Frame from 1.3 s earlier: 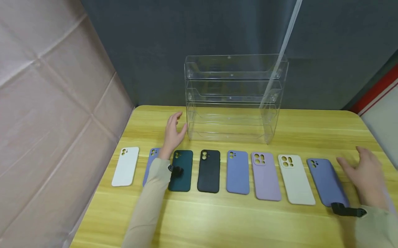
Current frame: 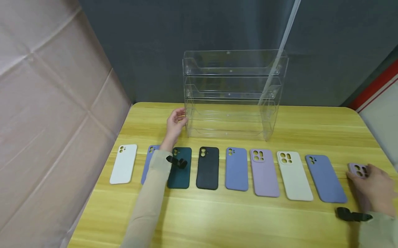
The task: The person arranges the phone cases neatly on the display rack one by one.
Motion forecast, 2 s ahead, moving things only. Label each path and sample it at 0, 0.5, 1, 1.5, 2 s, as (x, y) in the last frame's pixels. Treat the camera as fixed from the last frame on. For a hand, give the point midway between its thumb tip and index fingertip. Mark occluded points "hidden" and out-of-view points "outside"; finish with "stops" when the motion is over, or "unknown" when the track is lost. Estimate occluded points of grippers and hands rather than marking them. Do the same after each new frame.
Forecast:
lilac phone case: (364, 189) (364, 187) (363, 180) (348, 164) (321, 146)
right hand: (368, 171) (369, 171) (369, 162) (353, 145) (325, 126)

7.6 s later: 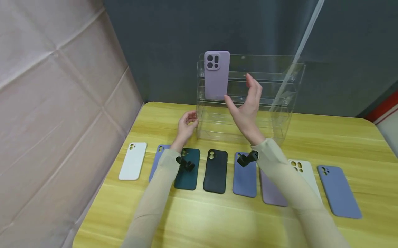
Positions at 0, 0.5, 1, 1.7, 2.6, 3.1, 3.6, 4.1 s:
right hand: (237, 83) (251, 101) (278, 120) (308, 139) (337, 162) (338, 169) stops

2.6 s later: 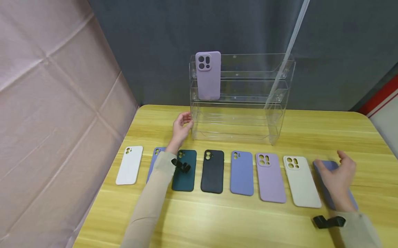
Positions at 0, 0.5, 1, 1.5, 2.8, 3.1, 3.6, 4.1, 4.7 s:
blue phone case: (335, 185) (334, 185) (335, 185) (335, 185) (328, 172) (325, 162) (319, 142) (309, 126) (289, 104)
right hand: (332, 157) (333, 163) (332, 164) (332, 163) (329, 150) (328, 139) (321, 120) (310, 104) (292, 81)

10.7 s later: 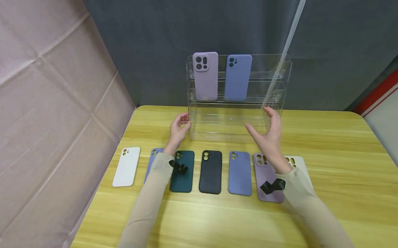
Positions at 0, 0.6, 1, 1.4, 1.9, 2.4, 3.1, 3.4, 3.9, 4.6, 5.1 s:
cream phone case: (301, 177) (301, 177) (301, 177) (301, 177) (297, 180) (297, 180) (300, 170) (301, 160) (297, 141) (283, 110) (282, 81)
right hand: (257, 116) (276, 137) (285, 149) (290, 157) (292, 162) (294, 163) (301, 151) (302, 141) (299, 122) (286, 91) (289, 58)

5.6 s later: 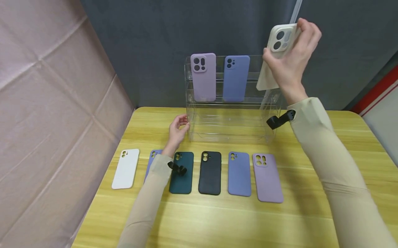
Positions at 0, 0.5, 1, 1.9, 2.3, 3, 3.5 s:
cream phone case: (275, 57) (270, 61) (267, 69) (265, 77) stops
right hand: (284, 30) (278, 38) (273, 46) (268, 55) (269, 55) (272, 59) (273, 76)

